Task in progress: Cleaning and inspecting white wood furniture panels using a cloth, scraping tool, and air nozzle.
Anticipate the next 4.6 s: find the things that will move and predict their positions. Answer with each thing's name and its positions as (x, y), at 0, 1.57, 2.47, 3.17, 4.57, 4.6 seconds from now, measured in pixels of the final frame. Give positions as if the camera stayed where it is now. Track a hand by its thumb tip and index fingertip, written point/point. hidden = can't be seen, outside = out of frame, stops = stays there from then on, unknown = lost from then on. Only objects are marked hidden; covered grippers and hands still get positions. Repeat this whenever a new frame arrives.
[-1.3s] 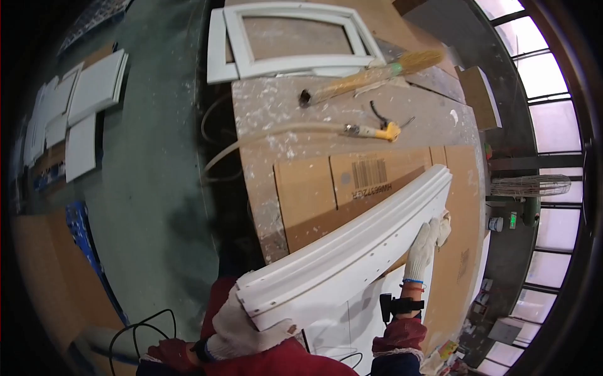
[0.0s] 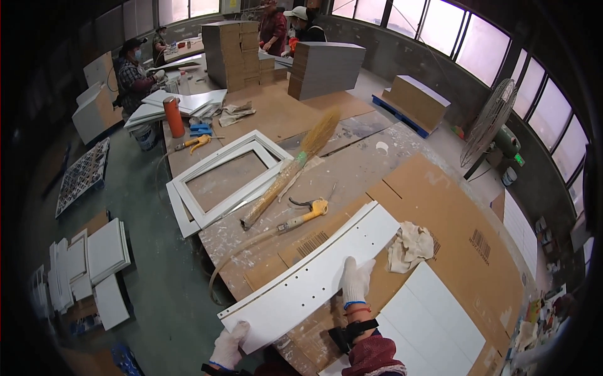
white panel with drilled holes: (316, 277) (294, 234) stops
left hand: (246, 325)/(246, 318) outside/(409, 352) outside outside outside outside
right hand: (353, 257)/(370, 260) outside outside outside unknown

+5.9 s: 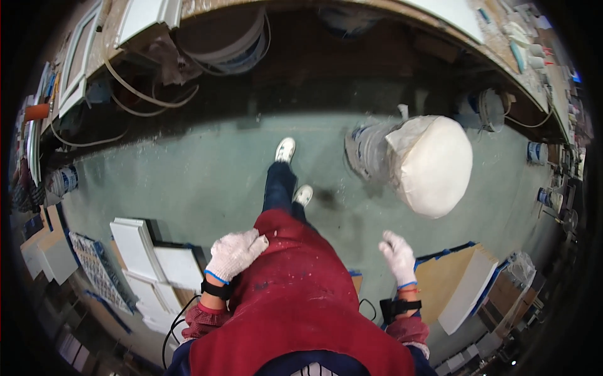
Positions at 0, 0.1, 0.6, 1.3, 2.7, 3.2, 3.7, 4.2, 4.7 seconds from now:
plain white panel: (448, 13) (448, 13) (448, 13) outside outside (366, 9) (363, 16) (368, 20) (362, 10)
thin metal scraper blade: (440, 29) (440, 29) (440, 29) (440, 29) (440, 29) (438, 32) (437, 35) (436, 14) outside
left hand: (266, 240)/(255, 241) (270, 242)/(261, 242) (283, 163)/(274, 149) outside outside/(241, 1) outside outside/(243, 2) (256, 5)/(258, 10) (361, 5)/outside
right hand: (380, 246)/(385, 234) (373, 260)/(378, 249) (394, 199)/(398, 187) (486, 36)/(485, 42) (480, 48)/(476, 49) (427, 37)/(439, 40) (436, 61)/(440, 70) (438, 43)/(442, 46) (429, 20)/(429, 11)

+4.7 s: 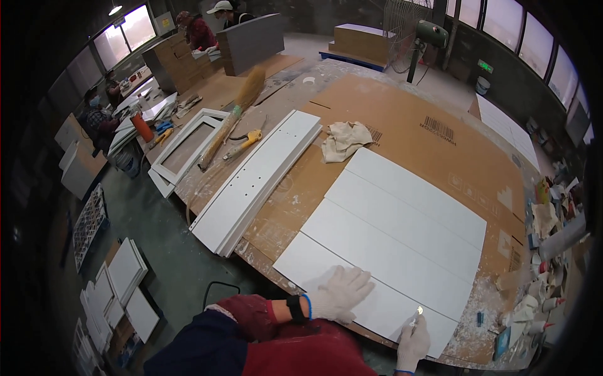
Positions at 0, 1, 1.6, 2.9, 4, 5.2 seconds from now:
thin metal scraper blade: (416, 316) (404, 319) (395, 317) (376, 325) (444, 350) (455, 309)
left hand: (350, 311)/(364, 281) (365, 335)/(391, 300) (372, 333)/(396, 300) (371, 326)/(391, 306) (354, 327)/(381, 293) (357, 329)/(373, 302)
right hand: (410, 328)/(421, 317) (399, 329)/(415, 319) (393, 330)/(394, 332) (378, 335)/(385, 328) (445, 354)/(445, 354) (451, 314)/(454, 311)

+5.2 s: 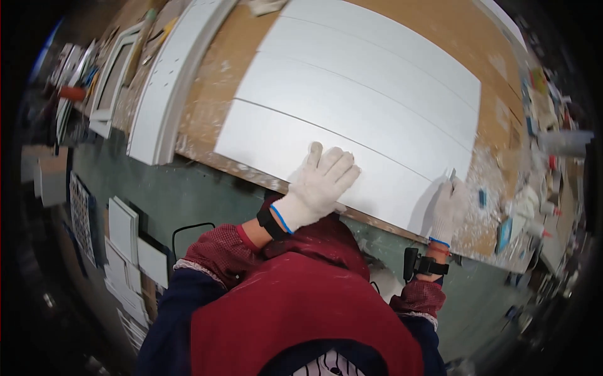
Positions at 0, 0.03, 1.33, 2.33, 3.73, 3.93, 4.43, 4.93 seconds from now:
thin metal scraper blade: (451, 177) (449, 174) (311, 149) (367, 166) (368, 177) (369, 177) (370, 176) (366, 173)
clear plastic bottle with red cap: (523, 158) (523, 158) (523, 158) (523, 158) (467, 215) (470, 208) (476, 213) (494, 157)
left hand: (337, 206)/(349, 169) (333, 204)/(345, 171) (191, 149)/(202, 147) (282, 154)/(292, 149) (381, 187)/(372, 181) (381, 188)/(374, 181) (381, 186)/(376, 183) (378, 183)/(375, 178)
right hand: (449, 183)/(452, 181) (443, 180)/(446, 178) (304, 158)/(310, 152) (358, 183)/(367, 173) (469, 208)/(464, 197) (471, 206)/(468, 196) (478, 207)/(476, 194) (499, 156)/(498, 138)

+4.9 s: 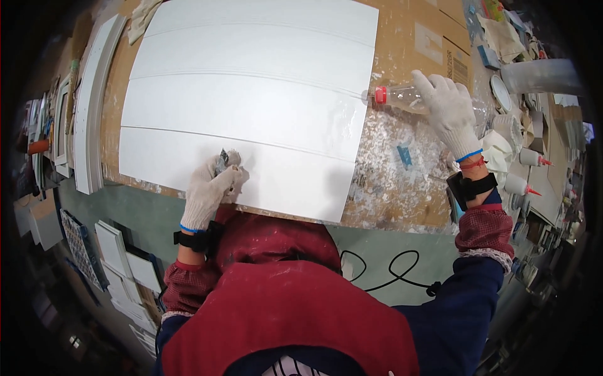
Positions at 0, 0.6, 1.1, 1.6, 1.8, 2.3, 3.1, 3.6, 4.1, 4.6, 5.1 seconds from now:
white wiping cloth: (496, 152) (496, 152) (496, 152) (496, 152) (484, 157) (536, 188) (320, 209) (340, 219) (339, 215) (315, 214) (289, 153)
thin metal scraper blade: (222, 161) (218, 166) hidden hidden hidden hidden (210, 150) (212, 149) (210, 149) (208, 151) (191, 127)
clear plastic bottle with red cap: (424, 102) (420, 38) (450, 48) (448, 74) stops
left hand: (235, 168)/(240, 163) (236, 170)/(236, 164) (220, 125)/(224, 114) (261, 61)/(257, 67) (262, 52)/(258, 63) (229, 53)/(224, 45) (207, 172)/(205, 152) (209, 170)/(205, 151) (208, 168)/(203, 149) (206, 170)/(201, 152) (195, 146)/(199, 106)
right hand: (427, 98)/(419, 73) (421, 44)/(420, 25) (430, 46)/(460, 35) (484, 118)/(508, 110) (489, 153)/(504, 145) (554, 217)/(560, 212) (308, 170)/(318, 174) (352, 186)/(357, 193) (359, 194)/(368, 198) (314, 184)/(325, 190) (254, 134)/(268, 127)

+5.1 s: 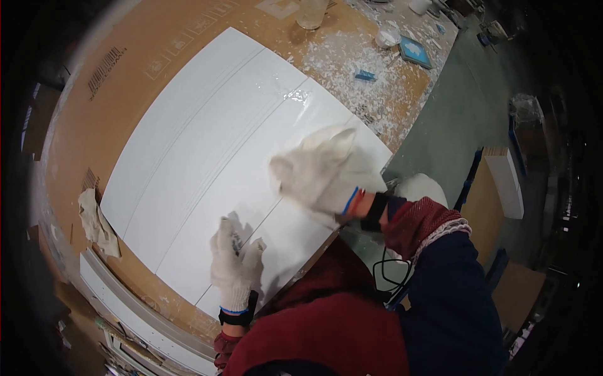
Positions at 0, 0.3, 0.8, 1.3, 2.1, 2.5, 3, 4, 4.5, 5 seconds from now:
white wiping cloth: (316, 164) (305, 83) (267, 47) (244, 39) (102, 208) (122, 151) (117, 217) (153, 254) (215, 207) (212, 276)
thin metal scraper blade: (240, 238) (220, 242) (184, 229) (160, 205) hidden hidden hidden hidden hidden hidden
left hand: (259, 243)/(226, 220) (242, 254)/(199, 225) (197, 245)/(157, 218) (179, 222)/(140, 189) (204, 179)/(181, 162) (182, 167)/(161, 162) (210, 192)/(185, 173) (269, 245)/(245, 230) (283, 266)/(263, 257) (306, 258)/(281, 244)
right hand: (281, 185)/(282, 171) (283, 90)/(279, 81) (248, 59)/(247, 54) (232, 33)/(236, 28) (120, 219)/(115, 220) (143, 135)/(131, 141) (141, 208)/(134, 213) (179, 248)/(168, 251) (250, 201)/(235, 206) (241, 263)/(228, 269)

